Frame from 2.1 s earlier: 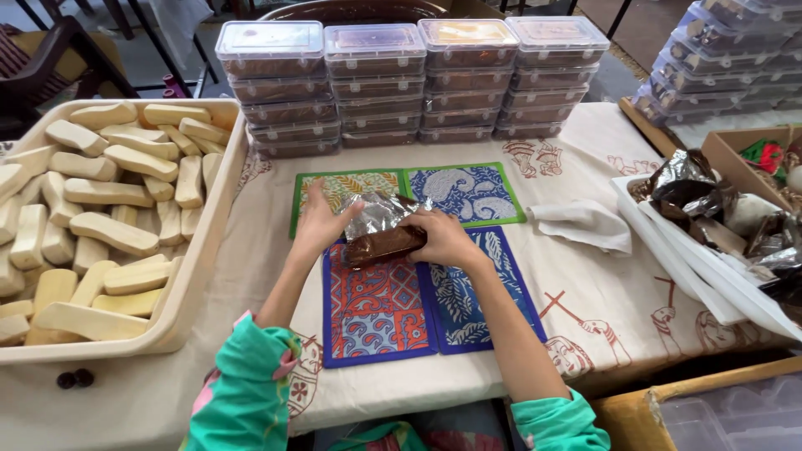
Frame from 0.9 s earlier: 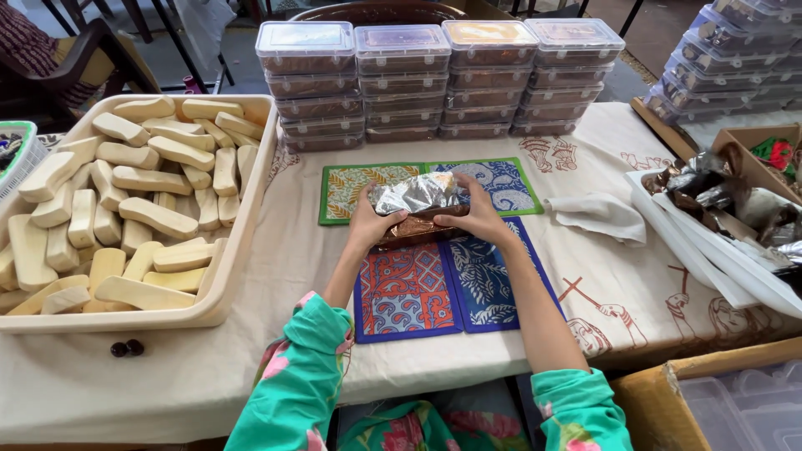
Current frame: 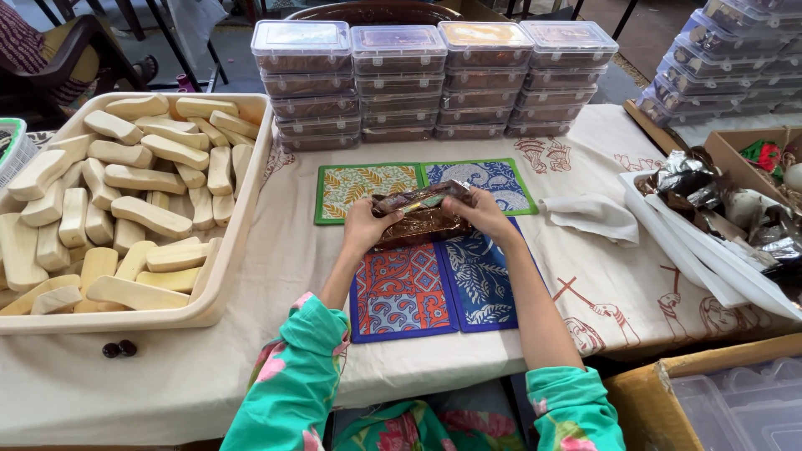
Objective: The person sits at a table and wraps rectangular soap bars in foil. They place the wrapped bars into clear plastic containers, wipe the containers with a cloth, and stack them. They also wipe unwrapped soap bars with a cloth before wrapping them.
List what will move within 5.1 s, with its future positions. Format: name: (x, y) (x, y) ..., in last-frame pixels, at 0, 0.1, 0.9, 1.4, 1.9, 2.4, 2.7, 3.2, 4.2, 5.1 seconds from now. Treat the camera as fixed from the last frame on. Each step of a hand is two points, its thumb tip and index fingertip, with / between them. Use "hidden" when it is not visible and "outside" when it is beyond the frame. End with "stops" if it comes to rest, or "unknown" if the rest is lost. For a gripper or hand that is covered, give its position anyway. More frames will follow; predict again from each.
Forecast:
brown foil-wrapped soap bar: (421, 217) (422, 218) (427, 226) (423, 226) (419, 218) (429, 225) (426, 222) (413, 226) (434, 224) (426, 137)
left hand: (401, 215)/(392, 201) (401, 215)/(392, 205) (422, 236)/(418, 214) (410, 222)/(409, 213) (386, 205)/(368, 168) (417, 228)/(415, 213) (413, 223)/(411, 213) (377, 227)/(375, 214) (428, 242)/(426, 205) (415, 155)/(414, 129)
right hand: (448, 202)/(443, 197) (443, 216)/(442, 205) (443, 223)/(438, 208) (444, 219)/(441, 210) (445, 214)/(441, 205) (447, 213)/(442, 205) (443, 223)/(441, 206) (445, 225)/(442, 207) (450, 214)/(445, 205) (435, 129)/(438, 123)

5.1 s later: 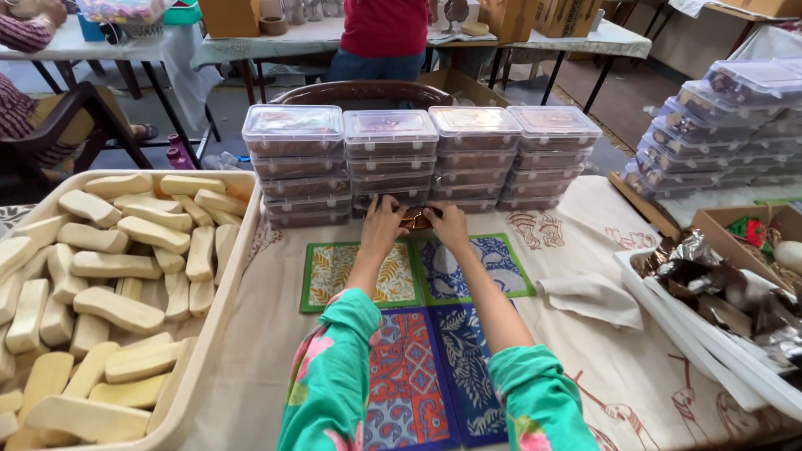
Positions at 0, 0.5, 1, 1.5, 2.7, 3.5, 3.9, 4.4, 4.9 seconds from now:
pair of cream soap bars: (119, 311) (119, 311) (119, 311) (109, 293) (146, 290) (368, 267) (423, 312) (423, 301) (409, 288)
white wiping cloth: (591, 298) (591, 298) (591, 298) (591, 298) (591, 298) (591, 298) (591, 298) (587, 287) (468, 259)
left hand: (406, 234)/(404, 208) (401, 234)/(398, 210) (395, 235)/(369, 208) (182, 287)/(157, 276) (193, 308)/(165, 296) (372, 320)/(354, 302) (426, 345)/(413, 316) (427, 325)/(416, 301) (402, 291)/(392, 290)
right hand: (426, 209)/(429, 202) (424, 207)/(434, 205) (416, 227)/(431, 207) (388, 284)/(402, 257) (388, 319)/(397, 291) (441, 275)/(441, 269) (533, 274)/(529, 253) (548, 261)/(555, 257) (515, 253)/(502, 236)

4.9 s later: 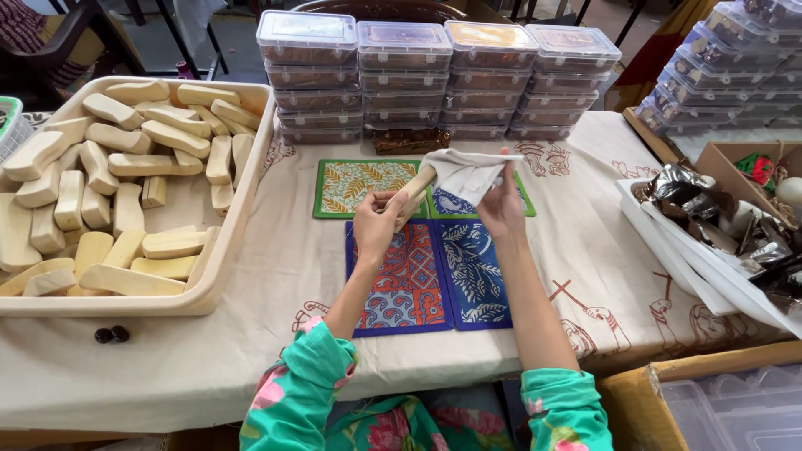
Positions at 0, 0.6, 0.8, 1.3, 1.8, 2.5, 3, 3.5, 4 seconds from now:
pair of cream soap bars: (411, 194) (422, 199) (421, 202) (416, 176) (411, 178) (424, 183) (412, 190) (422, 178) (419, 189)
white wiping cloth: (469, 173) (454, 182) (444, 177) (424, 194) (439, 185) (439, 188) (423, 189) (434, 190) (451, 170)
left hand: (404, 192)/(395, 194) (422, 198)/(414, 200) (436, 208)/(424, 204) (430, 212)/(399, 167) (409, 185)/(393, 182) (453, 231)/(412, 160) (440, 224)/(411, 172) (449, 230)/(425, 166) (418, 196)/(404, 179)
right hand: (513, 164)/(502, 149) (469, 174)/(458, 158) (469, 170)/(448, 170) (434, 182)/(425, 175) (464, 169)/(450, 166) (444, 173)/(432, 171) (419, 189)/(423, 165) (437, 181)/(436, 173) (477, 165)/(455, 163)

